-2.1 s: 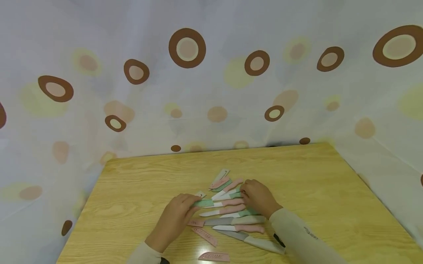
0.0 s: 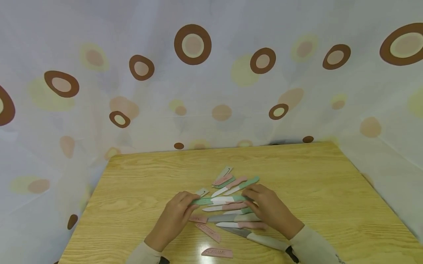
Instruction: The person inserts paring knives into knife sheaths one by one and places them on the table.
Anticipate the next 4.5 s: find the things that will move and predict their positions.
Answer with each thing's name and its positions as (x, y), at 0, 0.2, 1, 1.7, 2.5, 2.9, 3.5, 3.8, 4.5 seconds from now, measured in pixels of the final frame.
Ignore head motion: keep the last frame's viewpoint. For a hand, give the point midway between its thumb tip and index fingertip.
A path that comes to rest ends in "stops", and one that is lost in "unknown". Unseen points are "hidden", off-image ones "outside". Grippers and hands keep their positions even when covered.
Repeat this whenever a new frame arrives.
green knife sheath: (202, 202) (202, 201) (209, 204) (225, 189) (273, 183) stops
green-handled paring knife: (234, 199) (232, 201) (222, 204) (239, 196) (279, 196) stops
left hand: (205, 199) (205, 199) (212, 200) (203, 194) (191, 199) (191, 200) (201, 186) (204, 194) (205, 190)
right hand: (247, 197) (244, 198) (234, 202) (250, 199) (284, 201) (283, 202) (279, 201) (280, 213) (279, 219)

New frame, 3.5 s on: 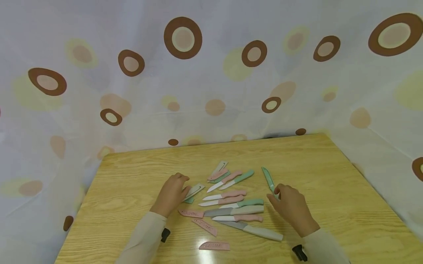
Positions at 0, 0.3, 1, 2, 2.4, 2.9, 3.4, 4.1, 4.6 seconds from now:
beige knife sheath: (194, 191) (197, 189) (199, 185) (198, 178) (200, 180) (201, 179) (204, 183) (208, 189) (214, 194)
beige-handled steel knife: (246, 227) (246, 227) (246, 227) (246, 227) (249, 230) (254, 203) (251, 198) (253, 198) (248, 197)
left hand: (196, 182) (199, 190) (200, 186) (200, 178) (202, 180) (203, 179) (206, 183) (208, 187) (214, 191)
right hand: (274, 194) (275, 205) (274, 211) (257, 230) (259, 231) (264, 206) (260, 201) (265, 199) (261, 201)

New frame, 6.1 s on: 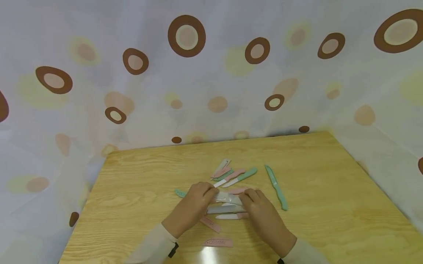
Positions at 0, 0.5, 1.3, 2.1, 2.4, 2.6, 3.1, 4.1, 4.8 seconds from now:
beige knife sheath: (225, 197) (220, 202) (279, 174) stops
beige-handled steel knife: (239, 200) (238, 206) (290, 189) stops
green knife sheath: (181, 194) (181, 194) (181, 194) (181, 194) (181, 194) (181, 194) (192, 195) (194, 190) (203, 185)
left hand: (222, 194) (219, 193) (194, 192) (194, 194) (194, 193) (194, 191) (195, 194) (196, 190) (205, 186)
right hand: (244, 203) (248, 208) (294, 196) (292, 195) (292, 191) (284, 192) (274, 215) (268, 213) (256, 194)

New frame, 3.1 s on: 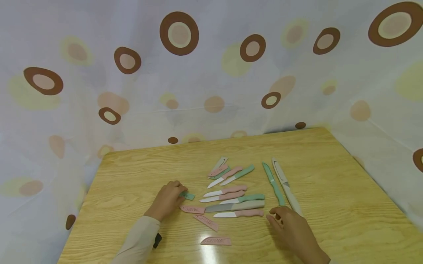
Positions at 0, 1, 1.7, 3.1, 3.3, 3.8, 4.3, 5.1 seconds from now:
green knife sheath: (187, 196) (189, 190) (197, 186) (198, 191) (198, 190) (199, 188) (202, 191) (212, 195)
green-handled paring knife: (242, 199) (242, 199) (242, 199) (244, 198) (245, 195) (242, 190) (236, 194) (227, 196)
left hand: (192, 194) (194, 189) (202, 185) (202, 190) (202, 189) (203, 187) (205, 189) (213, 193)
right hand: (271, 212) (265, 211) (253, 192) (245, 198) (256, 194) (252, 191) (246, 194) (239, 195)

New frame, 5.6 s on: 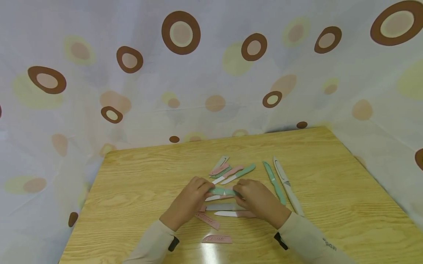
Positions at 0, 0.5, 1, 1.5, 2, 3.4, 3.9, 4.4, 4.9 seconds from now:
green knife sheath: (217, 191) (216, 192) (271, 164) (290, 171) stops
green-handled paring knife: (228, 192) (231, 194) (283, 176) (298, 184) stops
pink knife sheath: (202, 208) (202, 208) (202, 208) (202, 208) (202, 208) (197, 206) (197, 199) (199, 182) (197, 184)
left hand: (218, 189) (215, 187) (197, 198) (194, 204) (195, 203) (199, 204) (199, 198) (200, 183) (200, 185)
right hand: (240, 193) (244, 193) (289, 184) (302, 193) (301, 191) (260, 215) (260, 210) (249, 197) (231, 193)

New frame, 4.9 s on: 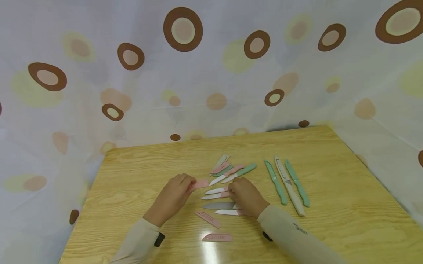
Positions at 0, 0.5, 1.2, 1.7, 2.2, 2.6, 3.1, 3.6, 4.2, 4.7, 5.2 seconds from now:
pink knife sheath: (200, 184) (200, 185) (198, 184) (200, 186) (204, 189) (212, 192) (211, 191) (264, 167) (299, 168) stops
pink-handled paring knife: (224, 195) (225, 196) (236, 183) (234, 187) (232, 189) (225, 191) (225, 190) (276, 178) (306, 182) stops
left hand: (201, 184) (201, 184) (200, 183) (202, 186) (205, 188) (212, 191) (212, 188) (208, 203) (213, 212) (213, 212) (215, 215)
right hand: (232, 191) (234, 193) (248, 184) (247, 188) (243, 189) (236, 192) (237, 192) (279, 180) (310, 185) (307, 183) (280, 197)

